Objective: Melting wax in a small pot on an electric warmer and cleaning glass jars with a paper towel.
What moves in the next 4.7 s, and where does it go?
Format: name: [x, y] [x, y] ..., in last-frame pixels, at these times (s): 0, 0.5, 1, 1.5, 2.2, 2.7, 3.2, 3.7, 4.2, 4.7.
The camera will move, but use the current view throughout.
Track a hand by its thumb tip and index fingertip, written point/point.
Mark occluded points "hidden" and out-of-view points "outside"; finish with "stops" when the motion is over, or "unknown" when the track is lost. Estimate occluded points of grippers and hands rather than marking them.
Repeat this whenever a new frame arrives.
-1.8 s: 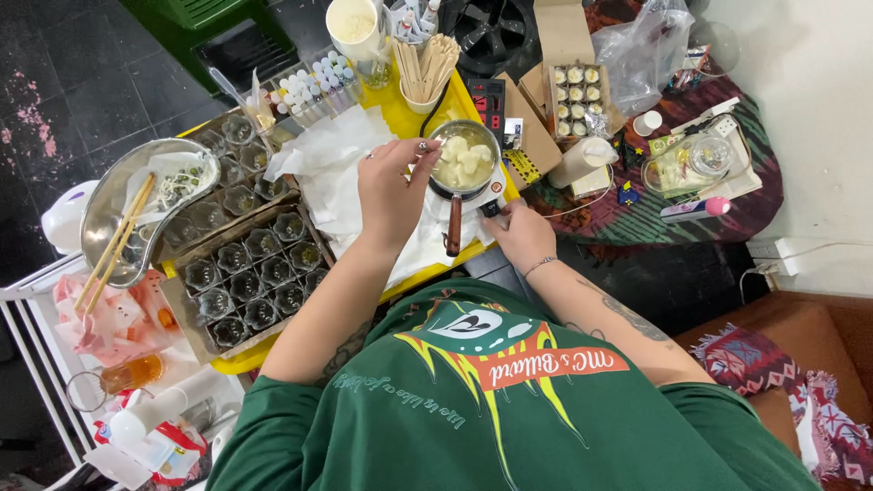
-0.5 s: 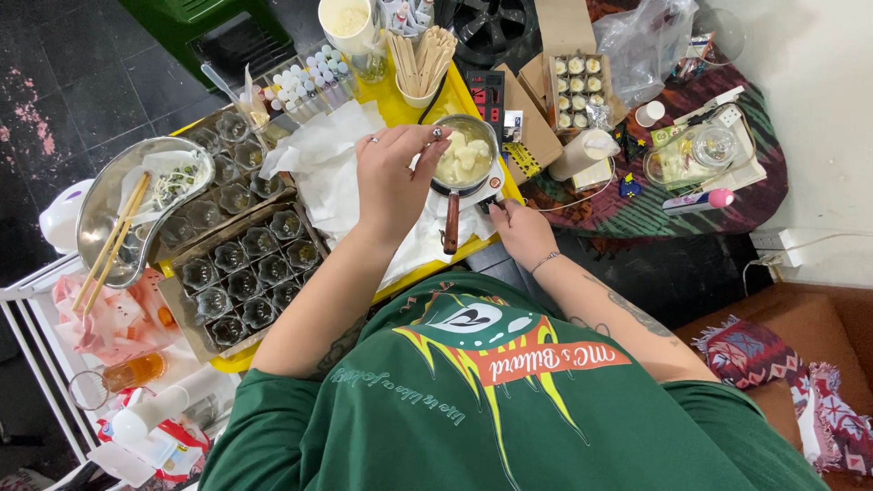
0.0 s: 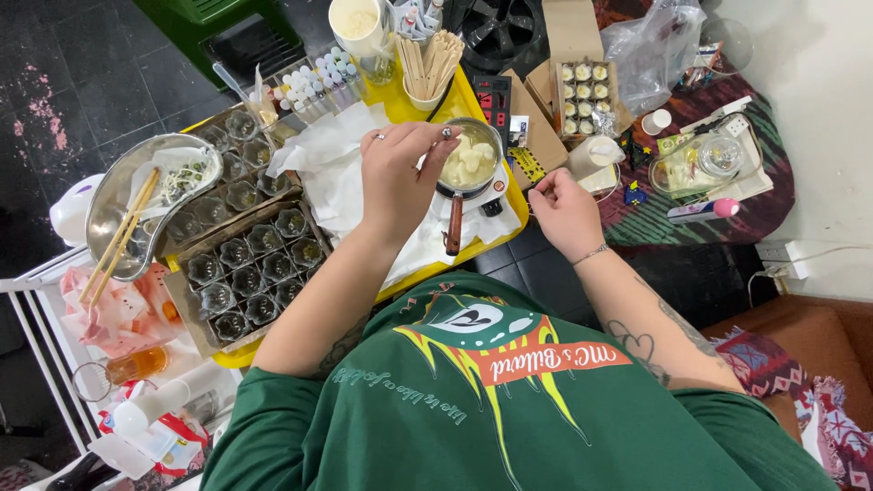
long metal stirring spoon: [450, 142] [464, 134] [504, 135] [513, 124] [503, 120] [496, 121] [486, 131] [486, 128] [494, 127] [497, 134]
left hand: [454, 142]/[454, 136] [461, 148]/[459, 136] [389, 173]/[379, 155] [375, 242]/[370, 228] [371, 244]/[366, 231] stops
right hand: [531, 195]/[541, 193] [450, 147]/[452, 115] [523, 120]/[525, 121] [567, 92]/[559, 99] [549, 84]/[541, 92] [537, 86]/[532, 93] [519, 105]/[519, 107] [522, 94]/[519, 98] [516, 97]/[515, 103] [521, 100]/[520, 106]

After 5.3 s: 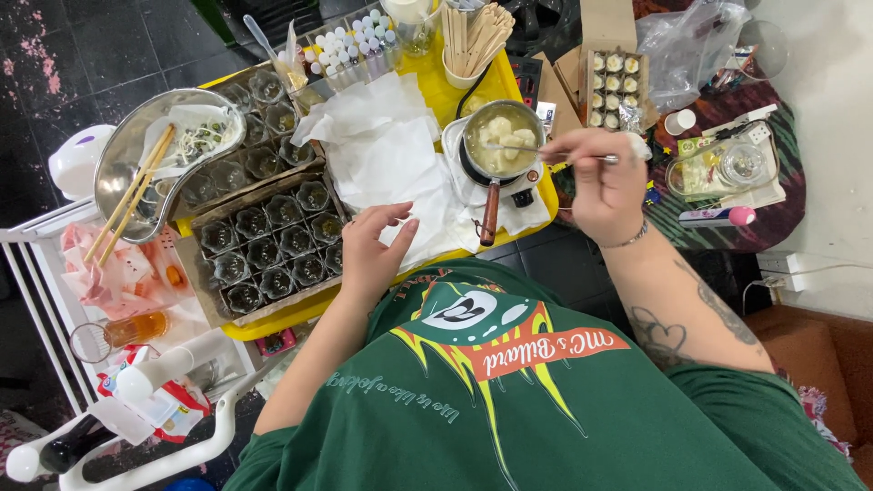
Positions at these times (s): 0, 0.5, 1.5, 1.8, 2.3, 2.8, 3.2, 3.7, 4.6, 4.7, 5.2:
long metal stirring spoon: [548, 153] [574, 160] [579, 153] [597, 151] [598, 108] [562, 97] [567, 82] [571, 88] [601, 110] [605, 112] [616, 109]
left hand: [415, 224]/[410, 207] [479, 215]/[474, 208] [487, 217]/[491, 210] [486, 216]/[490, 210] [486, 160]/[485, 145] [529, 135]/[523, 128] [525, 144]/[518, 137] [522, 154]/[517, 148] [452, 136]/[483, 141] [454, 151]/[484, 150] [456, 173]/[473, 163]
right hand: [578, 153]/[579, 152] [644, 158]/[626, 160] [639, 140]/[627, 142] [666, 138]/[653, 144] [634, 88]/[631, 91] [575, 66]/[579, 73] [590, 34]/[593, 48] [598, 36]/[601, 50] [653, 71]/[654, 80] [664, 75]/[660, 87] [677, 74]/[669, 86]

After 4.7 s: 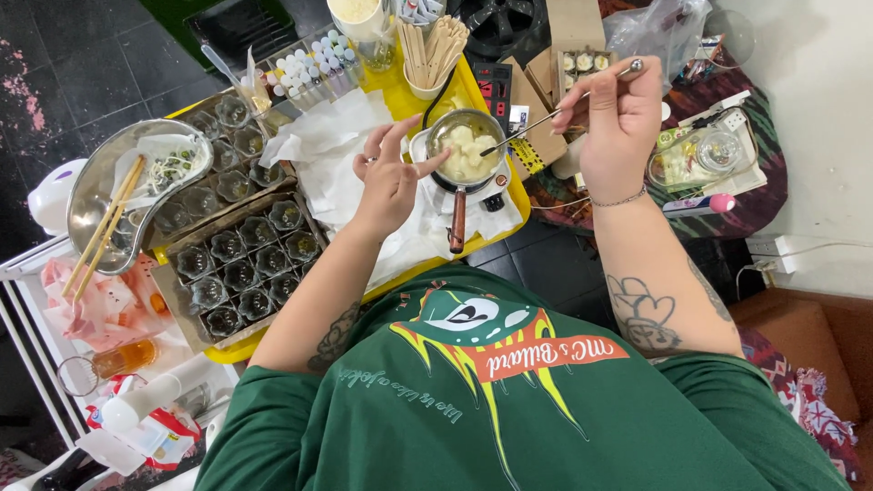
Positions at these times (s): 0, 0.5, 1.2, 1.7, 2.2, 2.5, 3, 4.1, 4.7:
long metal stirring spoon: [555, 113] [566, 109] [569, 109] [567, 110] [567, 109] [568, 109] [570, 114] [585, 123] [579, 127]
left hand: [415, 160]/[447, 158] [420, 182]/[438, 171] [453, 137]/[410, 86] [434, 160]/[429, 112] [467, 182]/[421, 113] [452, 177]/[403, 122] [446, 161]/[384, 119] [422, 183]/[415, 129] [466, 177]/[406, 128]
right hand: [606, 73]/[605, 86] [619, 72]/[614, 84] [616, 74]/[613, 79] [613, 73]/[611, 79] [615, 73]/[611, 85] [616, 73]/[611, 85] [623, 78]/[617, 91] [644, 96]/[639, 99] [634, 104]/[631, 108]

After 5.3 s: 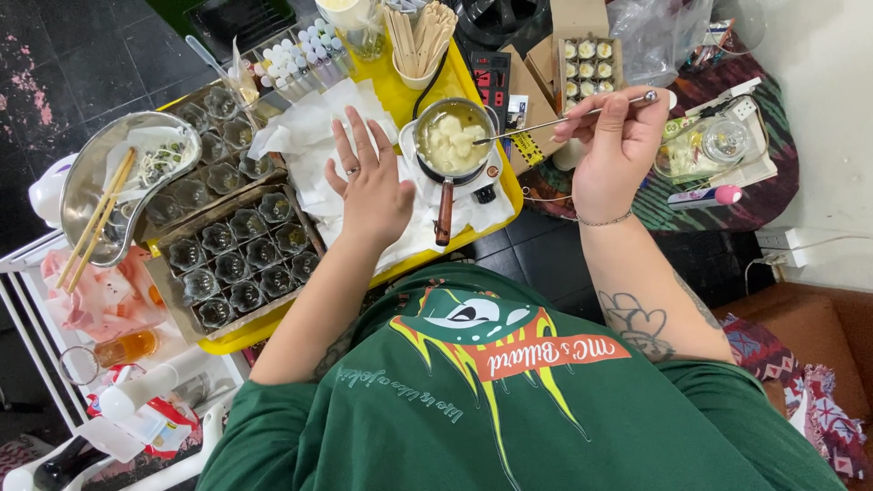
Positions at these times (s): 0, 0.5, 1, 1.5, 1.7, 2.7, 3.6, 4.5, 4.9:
long metal stirring spoon: [561, 120] [534, 129] [532, 141] [553, 149] [557, 148] [394, 130] [468, 152] [505, 137] [488, 166]
left hand: [420, 173]/[372, 124] [267, 210]/[407, 172] [272, 223]/[394, 181] [441, 199]/[427, 145] [442, 207]/[432, 152] [353, 228]/[319, 172] stops
right hand: [620, 96]/[615, 99] [585, 133]/[580, 122] [594, 140]/[583, 137] [609, 149]/[601, 144] [610, 150]/[602, 144] [386, 133]/[383, 128] [485, 158]/[484, 161] [545, 134]/[541, 131] [505, 163]/[502, 163]

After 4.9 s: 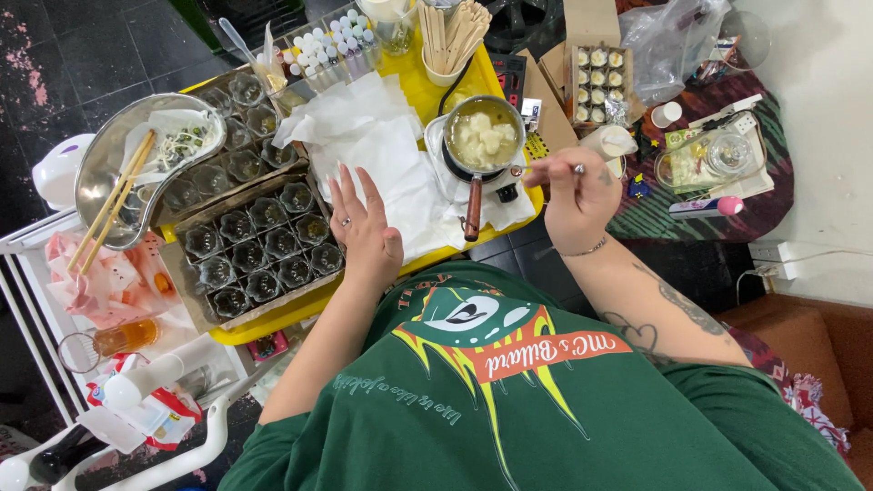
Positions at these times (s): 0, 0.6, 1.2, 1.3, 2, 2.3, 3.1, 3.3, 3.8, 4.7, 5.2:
long metal stirring spoon: [540, 166] [585, 134] [575, 170] [577, 182] [593, 148] [607, 152] [609, 140] [600, 139] [606, 155] [292, 237] [271, 208]
left hand: [397, 225]/[360, 170] [397, 227]/[358, 173] [397, 224]/[359, 173] [397, 225]/[359, 171] [403, 223]/[365, 170] [402, 224]/[364, 171] [404, 223]/[366, 172] [404, 223]/[368, 172] [402, 225]/[365, 172] [251, 302]/[231, 223] [283, 261]/[271, 220]
right hand: [559, 163]/[553, 164] [607, 130]/[596, 130] [584, 184]/[580, 185] [586, 205]/[582, 198] [665, 140]/[641, 144] [683, 144]/[657, 149] [690, 134]/[674, 128] [671, 140]/[655, 129] [678, 151]/[663, 144] [385, 261]/[378, 254] [398, 250]/[377, 246]

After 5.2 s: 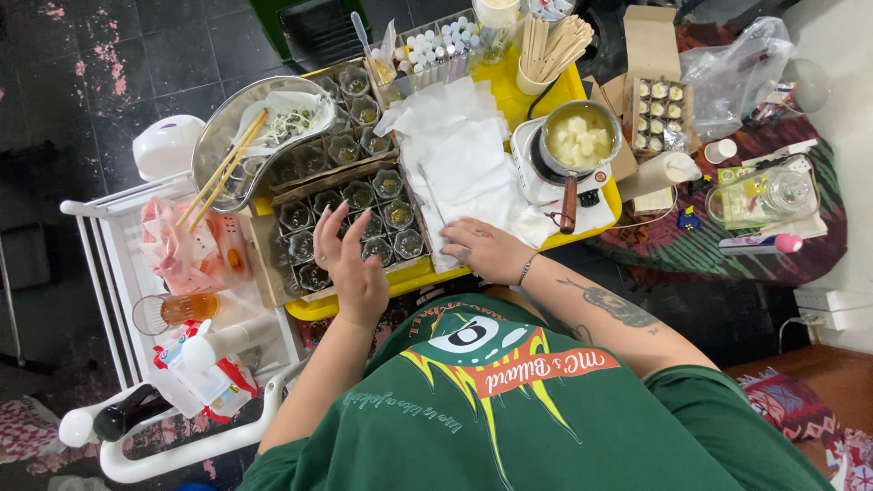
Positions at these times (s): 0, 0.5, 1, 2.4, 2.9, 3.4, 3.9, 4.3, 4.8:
white paper towel: [426, 109] [447, 107] [437, 166] [465, 242] [452, 235] [465, 226] [465, 234] [492, 231] [485, 250]
left hand: [377, 252]/[365, 213] [412, 130]/[413, 107] [426, 151]/[418, 157] [475, 212]/[448, 228] [436, 199]/[425, 221] [436, 213]/[442, 163] [393, 202]/[389, 157] [309, 241]/[290, 229] [326, 227]/[291, 227]
right hand: [464, 256]/[444, 249] [498, 259]/[476, 244] [479, 205]/[457, 198] [485, 211]/[472, 203] [478, 207]/[459, 202] [490, 192]/[464, 183] [497, 194]/[470, 189] [524, 204]/[494, 195] [517, 217]/[482, 212]

